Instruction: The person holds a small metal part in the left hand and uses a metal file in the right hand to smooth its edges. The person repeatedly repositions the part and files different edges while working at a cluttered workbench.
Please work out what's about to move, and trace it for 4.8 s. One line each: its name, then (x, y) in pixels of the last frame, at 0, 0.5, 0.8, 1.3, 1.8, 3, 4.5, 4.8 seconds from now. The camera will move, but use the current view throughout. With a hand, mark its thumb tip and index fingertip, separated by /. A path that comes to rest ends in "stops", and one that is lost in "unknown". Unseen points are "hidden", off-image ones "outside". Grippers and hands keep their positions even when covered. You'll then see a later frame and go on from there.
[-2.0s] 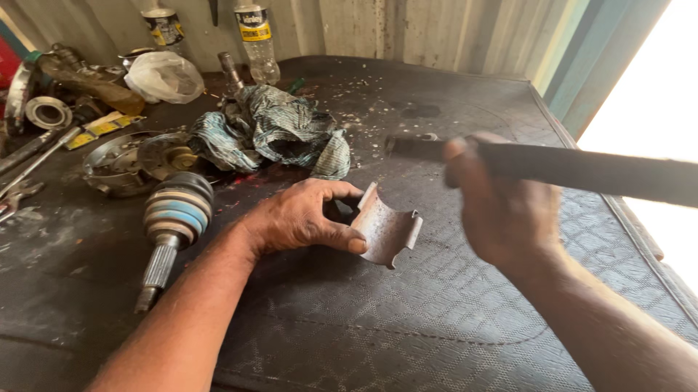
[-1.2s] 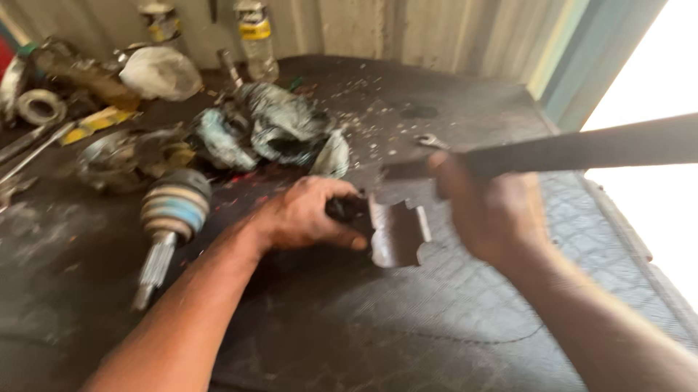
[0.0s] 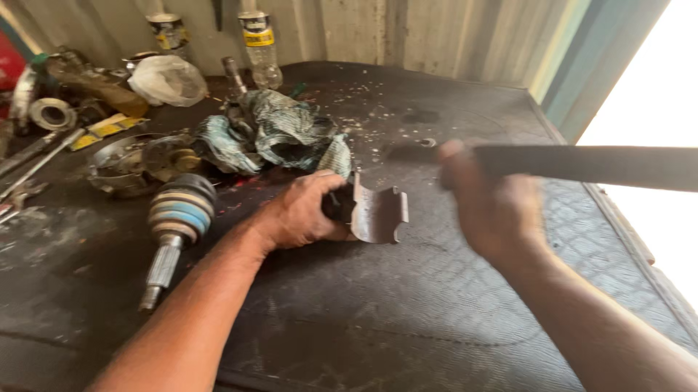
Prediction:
long flat metal file: (567, 163) (520, 158) (525, 159) (565, 164) (531, 158) (552, 160) (566, 167) (560, 161)
right hand: (452, 160)/(449, 192) (410, 183)/(423, 207) (407, 184)/(421, 212) (470, 138)/(452, 183) (429, 168)/(434, 210) (429, 168)/(431, 190) (437, 150)/(439, 186) (442, 156)/(439, 189)

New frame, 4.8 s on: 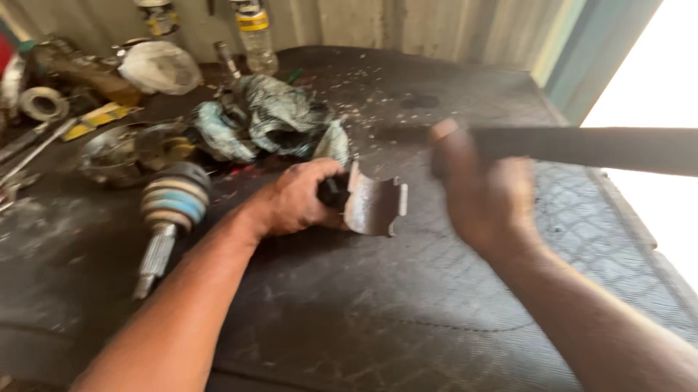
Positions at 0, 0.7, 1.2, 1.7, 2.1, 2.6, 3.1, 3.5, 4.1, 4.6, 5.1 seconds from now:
curved metal bracket: (369, 201) (370, 200) (370, 201) (369, 205) (373, 203) (367, 193) (360, 187) (371, 189) (367, 196) (363, 194) (382, 210)
long flat metal file: (562, 145) (517, 141) (566, 148) (535, 126) (574, 142) (515, 215) (458, 287) (509, 227) (472, 198) (461, 243) (546, 122)
left hand: (347, 226)/(344, 183) (349, 226)/(344, 184) (350, 229)/(345, 185) (350, 229)/(359, 188) (350, 230)/(350, 190) (352, 219)/(359, 182) (347, 215)/(355, 183) (354, 217)/(357, 183) (350, 220)/(355, 179) (348, 223)/(347, 174) (356, 234)/(371, 181)
right hand: (440, 141)/(438, 175) (428, 173)/(427, 180) (446, 132)/(441, 173) (413, 165)/(427, 196) (441, 133)/(444, 167) (408, 221)/(386, 207) (399, 241)/(382, 222) (409, 225)/(394, 206) (396, 212)/(387, 196) (389, 211)/(379, 188) (455, 144)/(446, 149)

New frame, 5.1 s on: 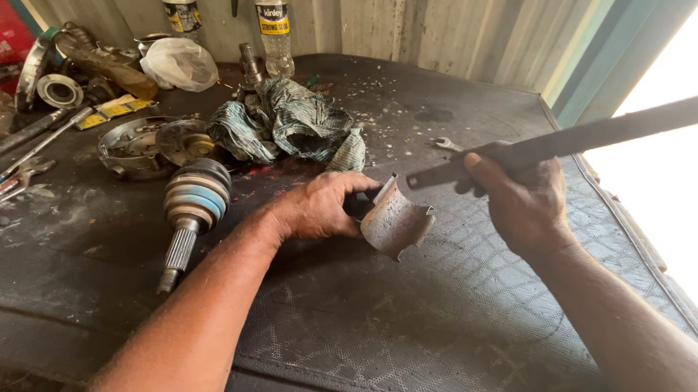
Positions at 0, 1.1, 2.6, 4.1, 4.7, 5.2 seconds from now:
curved metal bracket: (393, 219) (395, 223) (389, 201) (397, 206) (397, 206) (391, 203)
long flat metal file: (562, 144) (571, 118) (585, 112) (545, 107) (546, 104) (489, 112)
left hand: (366, 241)/(383, 190) (370, 246)/(386, 206) (369, 221)/(374, 178) (375, 225)/(375, 183) (375, 228)/(376, 184) (376, 232)/(381, 185)
right hand: (471, 159)/(460, 163) (471, 124)/(472, 122) (494, 143)/(499, 141) (461, 150)/(461, 150) (463, 151)/(462, 149) (441, 177)/(434, 177)

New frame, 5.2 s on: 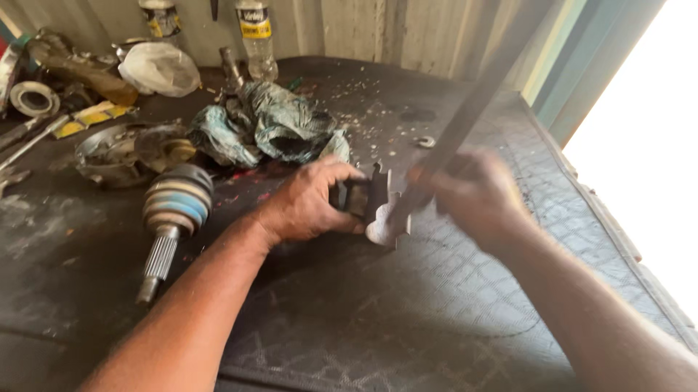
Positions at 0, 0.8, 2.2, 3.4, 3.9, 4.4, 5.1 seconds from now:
long flat metal file: (469, 111) (452, 153) (491, 121) (521, 223) (523, 271) (496, 269) (504, 238)
right hand: (425, 176)/(418, 177) (432, 191)/(415, 194) (435, 174)/(424, 167) (417, 238)/(411, 228) (408, 233)/(397, 224) (407, 231)/(404, 220) (404, 225)/(407, 213)

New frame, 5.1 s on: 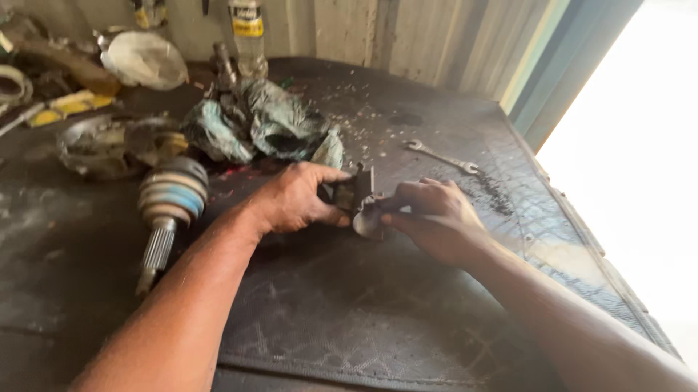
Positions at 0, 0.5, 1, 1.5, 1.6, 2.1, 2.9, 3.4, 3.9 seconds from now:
curved metal bracket: (363, 199) (366, 201) (365, 197) (354, 195) (354, 193) (341, 194) (352, 175) (362, 175) (359, 185)
long flat metal file: (485, 236) (504, 253) (510, 253) (484, 252) (471, 246) (498, 225) (434, 253) (470, 248) (460, 268)
left hand: (347, 226)/(359, 188) (346, 226)/(354, 189) (344, 215)/(354, 170) (333, 189)/(343, 153) (335, 183)/(344, 149) (331, 163)/(341, 136) (328, 149)/(343, 150) (347, 174)/(360, 167) (345, 183)/(351, 155)
right hand: (392, 223)/(395, 213) (390, 228)/(401, 219) (436, 183)/(436, 168) (418, 176)/(403, 159) (420, 172)/(405, 152) (452, 122)/(445, 119) (429, 192)/(405, 176) (425, 182)/(429, 150) (399, 215)/(397, 176)

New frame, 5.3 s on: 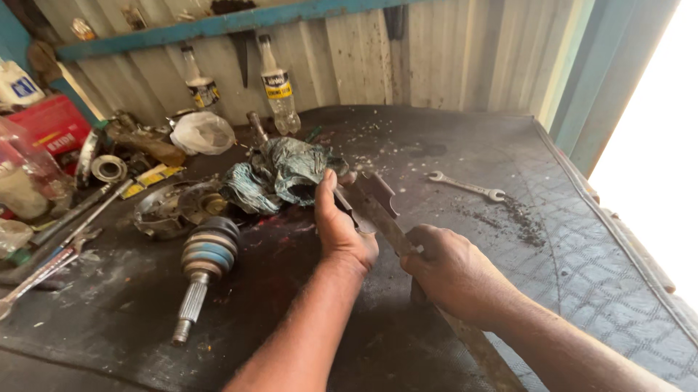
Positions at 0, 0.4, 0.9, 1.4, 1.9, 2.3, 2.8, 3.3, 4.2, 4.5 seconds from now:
curved metal bracket: (371, 196) (351, 202) (372, 199) (351, 197) (375, 206) (374, 198) (355, 205) (379, 202) (376, 192) (373, 195)
long flat metal file: (431, 281) (412, 289) (427, 279) (401, 285) (434, 288) (436, 287) (427, 291) (429, 289) (425, 288) (433, 284)
left hand: (323, 173)/(345, 175) (304, 172)/(336, 179) (314, 164)/(345, 161) (295, 167)/(338, 169) (320, 172)/(361, 181) (312, 163)/(348, 170) (307, 174)/(344, 182) (320, 164)/(360, 180) (302, 172)/(350, 165) (303, 173)/(350, 175)
right hand: (405, 261)/(413, 259) (391, 278)/(398, 273) (397, 254)/(404, 255) (388, 285)/(382, 246) (397, 270)/(369, 212) (388, 253)/(369, 201) (400, 265)/(373, 208) (419, 268)/(389, 211) (384, 254)/(376, 204) (399, 256)/(382, 206)

